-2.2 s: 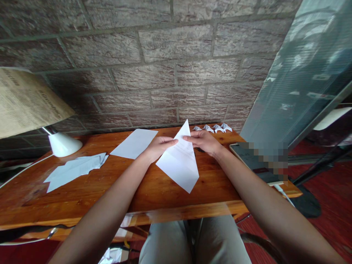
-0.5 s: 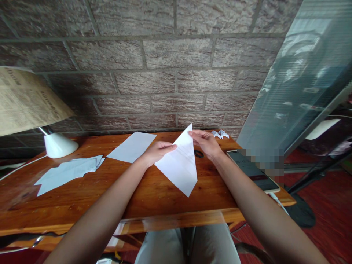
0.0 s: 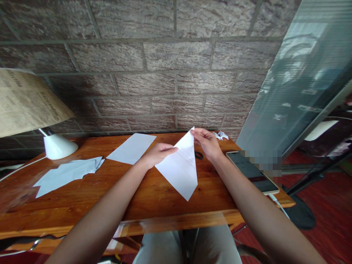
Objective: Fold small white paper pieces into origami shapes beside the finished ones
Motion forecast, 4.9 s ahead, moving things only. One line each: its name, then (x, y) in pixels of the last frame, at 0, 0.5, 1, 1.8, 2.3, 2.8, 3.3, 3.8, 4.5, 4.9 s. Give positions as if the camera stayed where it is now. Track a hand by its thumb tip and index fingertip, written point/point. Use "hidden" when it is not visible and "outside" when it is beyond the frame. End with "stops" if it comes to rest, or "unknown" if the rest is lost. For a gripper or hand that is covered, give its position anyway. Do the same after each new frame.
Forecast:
white paper sheet with a diagonal fold: (180, 166) (182, 167) (181, 168) (177, 163) (176, 165) (174, 160) (169, 152) (168, 149) (171, 149) (170, 148)
left hand: (179, 149)/(180, 153) (180, 150)/(181, 155) (181, 148)/(182, 152) (175, 142)/(177, 145) (175, 142)/(177, 145) (172, 139)/(174, 143) (164, 134)/(166, 136) (163, 133)/(165, 136) (162, 137)/(162, 137) (161, 135)/(161, 135)
right hand: (191, 130)/(191, 131) (189, 134)/(188, 135) (186, 138)/(185, 139) (183, 143)/(180, 147) (184, 149)/(180, 149) (186, 157)/(183, 155) (184, 158)/(184, 157) (185, 160)/(181, 156) (189, 153)/(185, 148) (187, 150)/(186, 148)

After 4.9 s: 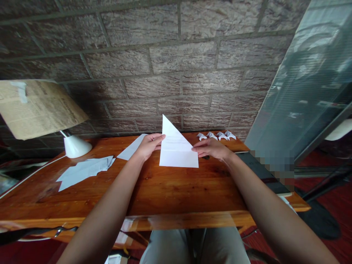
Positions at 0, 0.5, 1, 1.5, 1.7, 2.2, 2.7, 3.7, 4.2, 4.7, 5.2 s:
white paper sheet with a diagonal fold: (176, 148) (175, 147) (174, 146) (177, 151) (188, 165) (187, 180) (188, 181) (188, 181) (190, 173) (188, 180) (179, 172)
left hand: (166, 136)/(167, 136) (165, 135)/(166, 135) (164, 134)/(166, 135) (168, 138)/(170, 138) (180, 146)/(182, 148) (181, 143)/(180, 143) (178, 139)/(177, 138) (171, 134)/(175, 138) (173, 135)/(175, 137) (184, 145)/(186, 144) (174, 135)/(173, 136)
right hand: (192, 150)/(192, 148) (193, 149)/(192, 148) (194, 147)/(191, 147) (189, 148)/(187, 151) (189, 147)/(186, 150) (185, 161)/(183, 161) (184, 164)/(182, 163) (184, 164)/(181, 163) (183, 156)/(181, 158) (184, 146)/(183, 151) (182, 157)/(180, 156)

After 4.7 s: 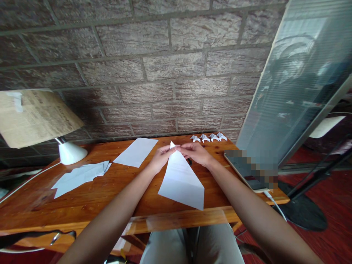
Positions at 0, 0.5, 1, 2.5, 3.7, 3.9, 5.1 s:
white paper sheet with a diagonal fold: (181, 180) (173, 173) (163, 163) (158, 167) (177, 174) (178, 175) (176, 168)
left hand: (177, 147)/(179, 146) (167, 138)/(167, 139) (153, 134)/(151, 135) (153, 136)/(152, 136) (174, 142)/(174, 142) (168, 137)/(170, 139) (164, 138)/(164, 136)
right hand: (177, 149)/(176, 153) (176, 159)/(174, 158) (178, 161)/(177, 161) (173, 169)/(176, 173) (173, 154)/(172, 156) (172, 155)/(172, 158) (179, 147)/(174, 151)

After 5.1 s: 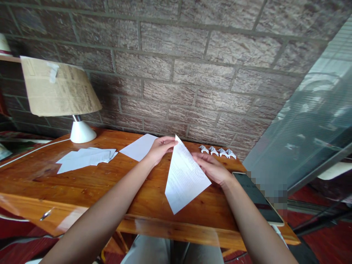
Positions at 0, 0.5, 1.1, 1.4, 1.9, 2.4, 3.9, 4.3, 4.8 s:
white paper sheet with a diagonal fold: (185, 176) (181, 185) (179, 187) (178, 188) (176, 193) (174, 194) (175, 193) (173, 189) (181, 172)
left hand: (179, 142)/(178, 140) (185, 149)/(183, 146) (187, 155)/(186, 151) (188, 157)/(188, 153) (190, 157)/(191, 158) (190, 158)/(191, 159) (191, 158)/(190, 158) (187, 153)/(185, 152) (184, 148)/(182, 148)
right hand: (194, 155)/(186, 157) (189, 155)/(187, 155) (194, 151)/(195, 153) (232, 140)/(234, 143) (190, 154)/(189, 154) (192, 151)/(190, 153) (200, 147)/(201, 148) (184, 161)/(183, 162) (189, 157)/(188, 157)

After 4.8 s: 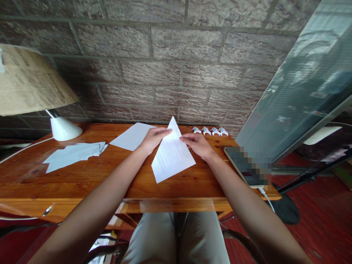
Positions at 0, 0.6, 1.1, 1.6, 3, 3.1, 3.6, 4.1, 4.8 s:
white paper sheet with a diagonal fold: (173, 154) (173, 147) (182, 135) (187, 133) (179, 125) (178, 126) (169, 120) (166, 120) (181, 135)
left hand: (173, 131)/(173, 132) (175, 136)/(176, 135) (173, 131)/(175, 135) (173, 139)/(175, 137) (178, 140)/(181, 134) (179, 142)/(182, 136) (175, 133)/(175, 129) (168, 126)/(168, 124) (178, 133)/(179, 134)
right hand: (180, 138)/(179, 139) (180, 139)/(179, 137) (190, 130)/(190, 130) (195, 128)/(194, 129) (186, 132)/(184, 133) (185, 134)/(183, 134) (179, 141)/(179, 144) (174, 151)/(175, 151) (182, 138)/(183, 140)

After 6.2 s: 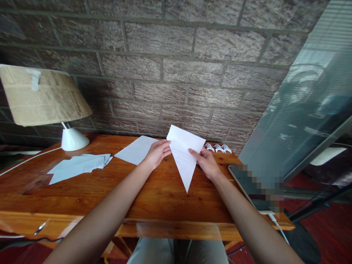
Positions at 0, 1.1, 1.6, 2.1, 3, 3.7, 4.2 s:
white paper sheet with a diagonal fold: (185, 153) (176, 164) (177, 170) (176, 169) (176, 172) (180, 161) (178, 159)
left hand: (171, 142)/(171, 141) (178, 148)/(177, 147) (182, 148)/(181, 150) (182, 148)/(183, 148) (183, 148)/(184, 149) (185, 155)/(185, 153) (183, 153)/(182, 151)
right hand: (189, 149)/(187, 147) (185, 159)/(184, 152) (182, 160)/(180, 156) (181, 160)/(180, 160) (182, 157)/(181, 161) (189, 151)/(187, 155) (186, 156)/(184, 157)

